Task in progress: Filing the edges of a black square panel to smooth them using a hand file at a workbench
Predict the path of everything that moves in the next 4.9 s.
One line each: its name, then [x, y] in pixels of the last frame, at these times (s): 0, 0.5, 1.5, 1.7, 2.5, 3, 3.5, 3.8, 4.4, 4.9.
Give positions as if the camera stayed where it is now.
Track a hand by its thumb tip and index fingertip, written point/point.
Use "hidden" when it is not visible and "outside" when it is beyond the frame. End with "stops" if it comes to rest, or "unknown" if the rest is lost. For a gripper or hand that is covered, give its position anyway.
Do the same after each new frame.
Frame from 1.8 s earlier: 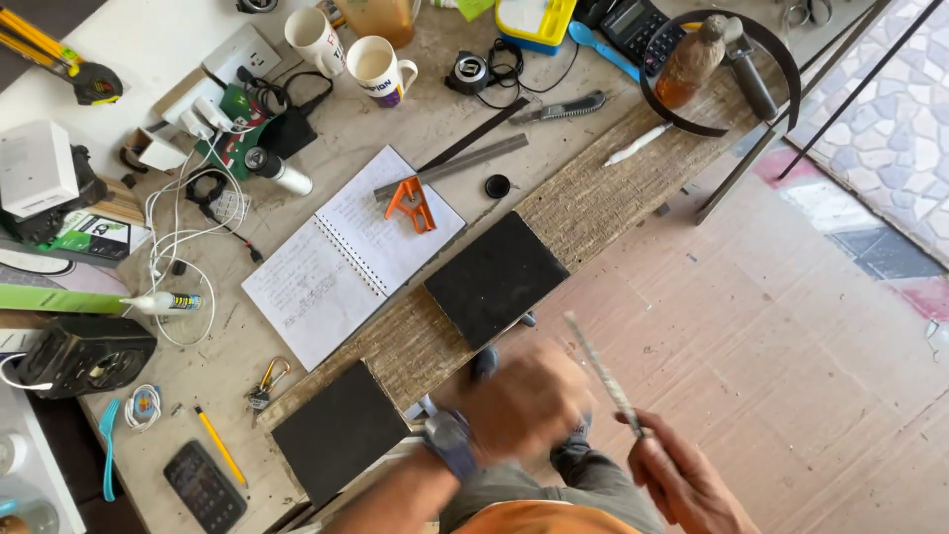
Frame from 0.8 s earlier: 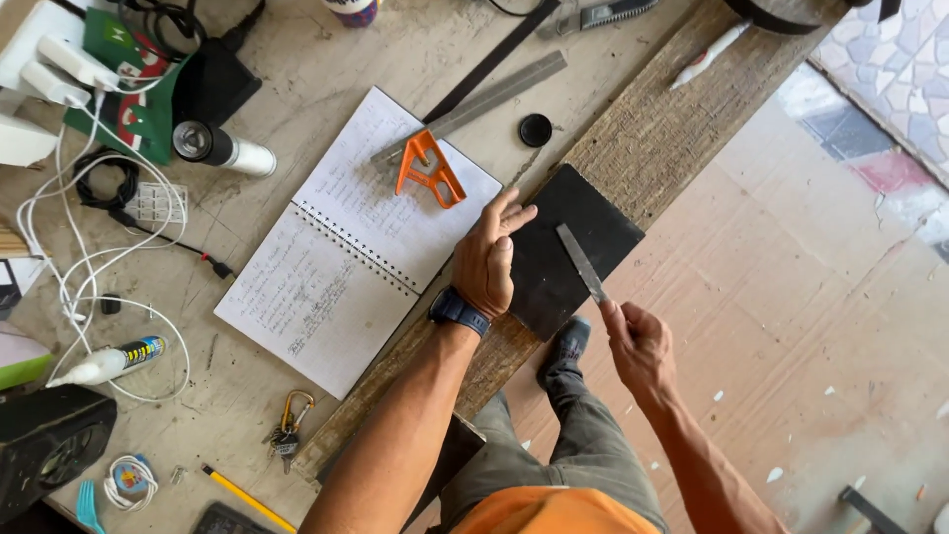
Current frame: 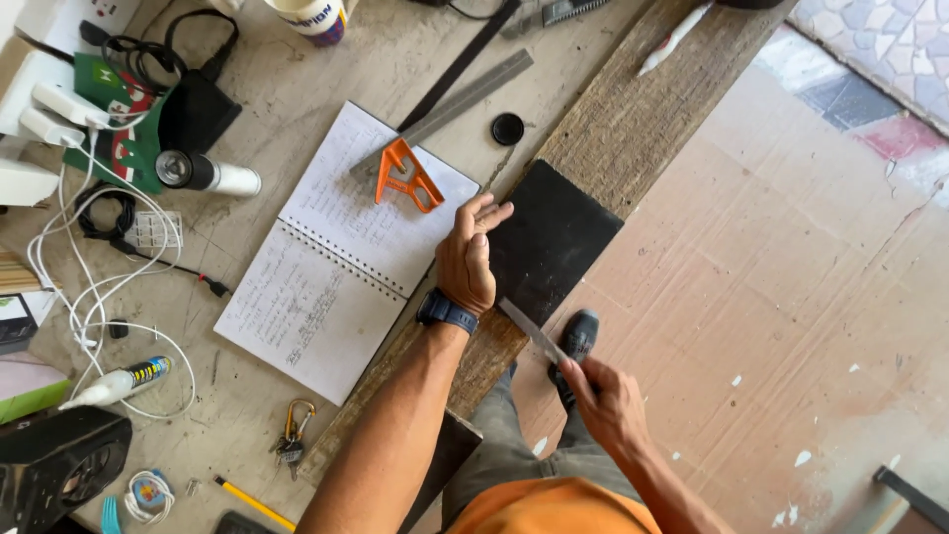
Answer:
hand file with green handle: [546, 344] [540, 284] [610, 212] [587, 295] [627, 213] [598, 286] [583, 252] [587, 257] [610, 244] [553, 320]
left hand: [479, 239]/[494, 201] [483, 240]/[498, 206] [509, 222]/[516, 195] [508, 221]/[518, 192] [509, 219]/[520, 186] [512, 220]/[515, 194] [516, 220]/[515, 201] [516, 219]/[517, 202] [516, 220]/[515, 197] [513, 228]/[508, 204]
right hand: [563, 356]/[578, 389] [561, 314]/[572, 348] [626, 245]/[639, 284] [615, 304]/[635, 340] [646, 230]/[651, 263] [630, 307]/[627, 312] [615, 273]/[622, 298] [616, 273]/[616, 298] [638, 264]/[637, 288] [579, 328]/[587, 353]

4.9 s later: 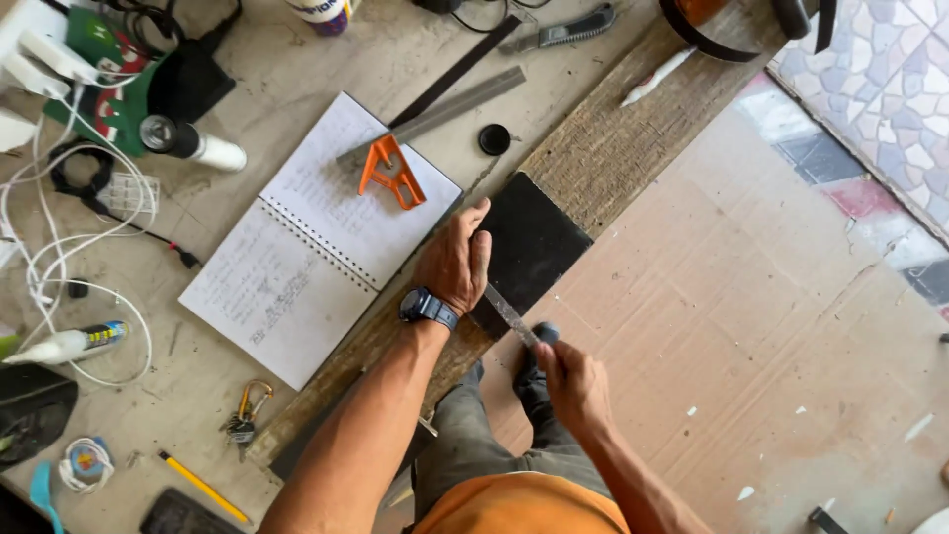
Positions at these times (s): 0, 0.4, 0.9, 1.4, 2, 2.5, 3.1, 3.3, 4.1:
hand file with green handle: [519, 326] [511, 327] [555, 245] [520, 290] [573, 242] [652, 188] [629, 251] [627, 249] [594, 211]
black square panel: [520, 252] [518, 257] [519, 255] [522, 255] [523, 257] [524, 262] [527, 248] [527, 247] [532, 235]
left hand: [489, 232]/[486, 209] [484, 232]/[484, 207] [486, 235]/[486, 213] [486, 235]/[485, 216] [488, 237]/[487, 217] [505, 242]/[496, 214] [555, 298]/[550, 203] [556, 297]/[545, 197] [551, 295]/[540, 190]
right hand: [543, 337]/[548, 362] [535, 334]/[542, 366] [564, 277]/[559, 306] [528, 317]/[529, 346] [583, 270]/[578, 302] [653, 213]/[641, 238] [658, 314]/[642, 270] [657, 295]/[635, 253] [624, 271]/[599, 217]

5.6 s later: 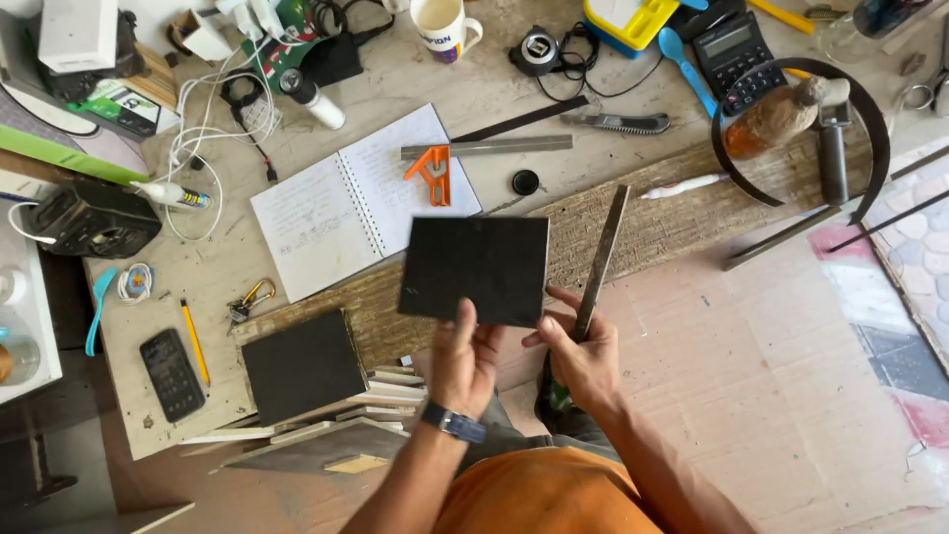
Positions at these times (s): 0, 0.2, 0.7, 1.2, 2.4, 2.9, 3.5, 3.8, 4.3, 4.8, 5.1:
hand file with green handle: [596, 279] [605, 281] [611, 303] [572, 310] [650, 311] [511, 330] [516, 283] [495, 305] [489, 324] [553, 269] [547, 287]
black square panel: [474, 270] [492, 290] [506, 280] [506, 279] [533, 237] [523, 234] [524, 236] [524, 237] [522, 244] [525, 247] [536, 241]
left hand: [467, 300]/[470, 298] [512, 344]/[517, 354] [497, 335]/[531, 255] [496, 333]/[533, 252] [550, 292]/[547, 206] [487, 195]/[520, 184] [487, 201]/[515, 177] [479, 193]/[508, 171] [479, 194]/[509, 174] [504, 210]/[523, 189] [512, 208]/[532, 191]
right hand: [545, 319]/[547, 295] [553, 309]/[557, 301] [605, 336]/[609, 291] [574, 358]/[575, 302] [652, 343]/[636, 340] [521, 348]/[520, 374] [520, 310]/[511, 342] [504, 329]/[501, 359] [500, 337]/[496, 374] [554, 293]/[546, 330] [561, 312]/[552, 349]

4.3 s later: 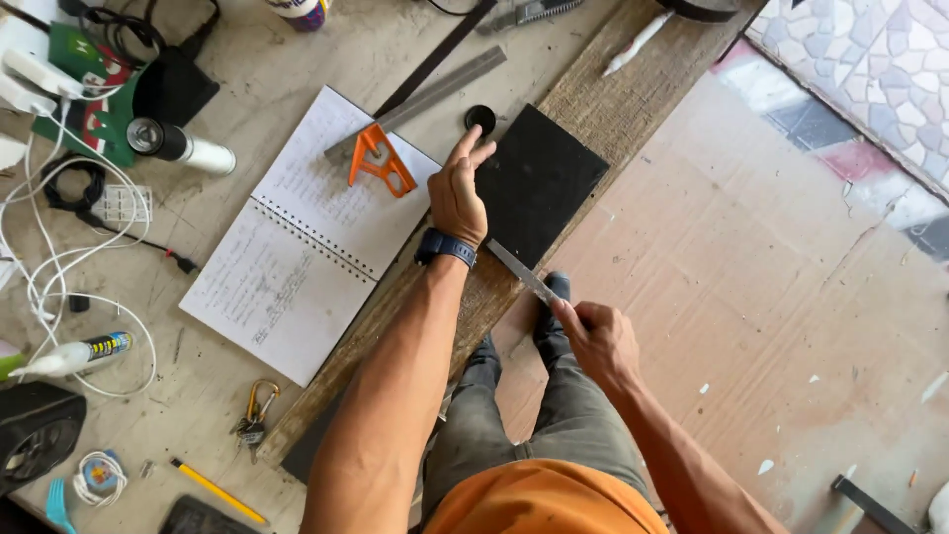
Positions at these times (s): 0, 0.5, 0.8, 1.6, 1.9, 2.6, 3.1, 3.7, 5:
hand file with green handle: [535, 285] [568, 194] [572, 214] [603, 133] [607, 132] [591, 157] [575, 203] [576, 168] [682, 122]
black square panel: [532, 185] [540, 186] [548, 174] [552, 173] [553, 169] [545, 173] [542, 175] [540, 177] [551, 165]
left hand: [459, 157]/[477, 118] [498, 159]/[505, 126] [502, 153]/[516, 123] [504, 150]/[521, 119] [503, 153]/[521, 120] [499, 150]/[507, 122] [507, 151]/[504, 128] [498, 151]/[497, 131] [595, 225]/[549, 132]
right hand: [556, 290]/[571, 328] [583, 218]/[590, 258] [601, 232]/[609, 271] [615, 157]/[624, 195] [621, 154]/[633, 199] [630, 210]/[616, 175] [628, 242]/[597, 203] [594, 239]/[580, 195] [693, 164]/[684, 133]

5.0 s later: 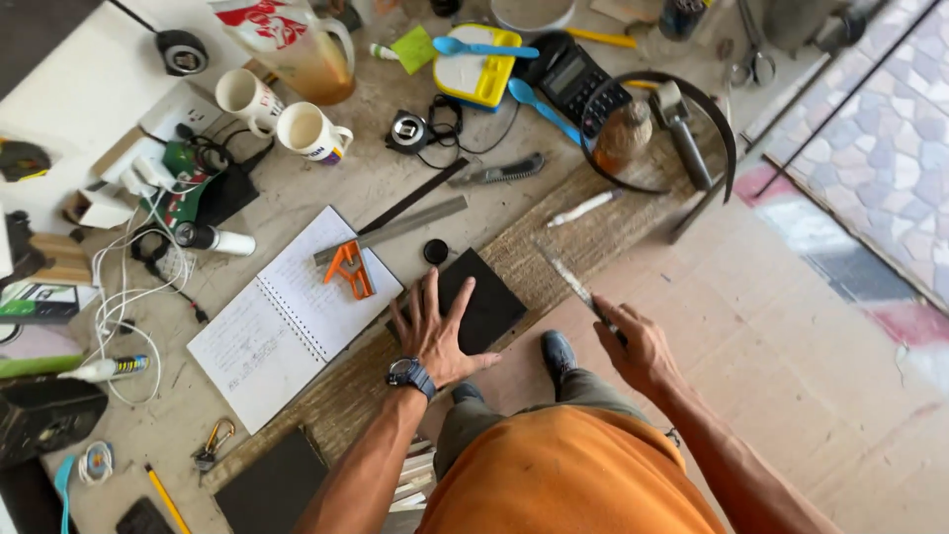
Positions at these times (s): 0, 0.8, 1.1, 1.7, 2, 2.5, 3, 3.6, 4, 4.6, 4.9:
hand file with green handle: [581, 292] [598, 307] [598, 307] [598, 307] [598, 307] [598, 307] [575, 284] [559, 267] [551, 259] [580, 339] [567, 308]
black square panel: [467, 304] [496, 351] [506, 360] [480, 325] [466, 331] [473, 323] [461, 334] [457, 374] [472, 340] [487, 299] [490, 301]
left hand: [496, 361]/[470, 278] [453, 355]/[475, 325] [409, 328]/[437, 315] [449, 423]/[459, 385] [446, 461]/[444, 388] [454, 435]/[455, 418] [460, 420]/[442, 383] [481, 426]/[467, 407] [505, 383]/[491, 371] [499, 287]/[487, 272] [491, 279]/[477, 253]
right hand: [596, 327]/[591, 298] [492, 308]/[482, 295] [506, 331]/[504, 307] [493, 284]/[483, 259] [482, 285]/[477, 264] [481, 284]/[478, 257] [443, 312]/[448, 282] [440, 291]/[431, 270] [578, 278]/[572, 261] [595, 354]/[596, 382] [578, 320]/[588, 351]

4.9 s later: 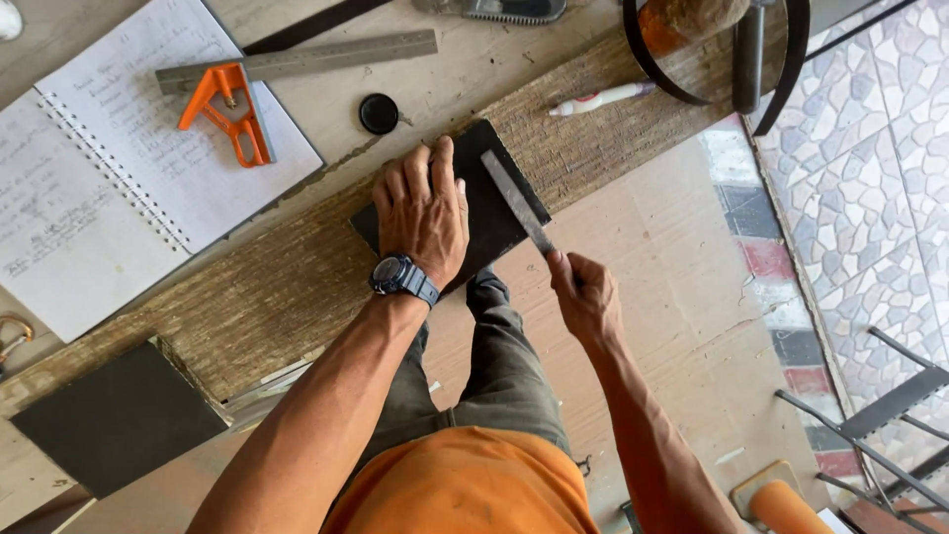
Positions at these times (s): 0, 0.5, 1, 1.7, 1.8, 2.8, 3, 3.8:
hand file with green handle: [531, 224] [537, 170] [547, 227] [546, 212] [562, 178] [563, 192] [624, 251] [590, 266]
left hand: [458, 178]/[445, 136] [455, 177]/[443, 137] [454, 179]/[442, 137] [454, 179]/[441, 139] [453, 178]/[443, 137] [454, 182]/[443, 142] [481, 211]/[490, 166] [488, 243]/[506, 214]
right hand: [553, 250]/[553, 285] [557, 207]/[558, 253] [565, 244]/[567, 289] [560, 241]/[559, 283] [564, 206]/[562, 252] [564, 211]/[554, 257] [612, 254]/[589, 296] [575, 300]/[576, 267]

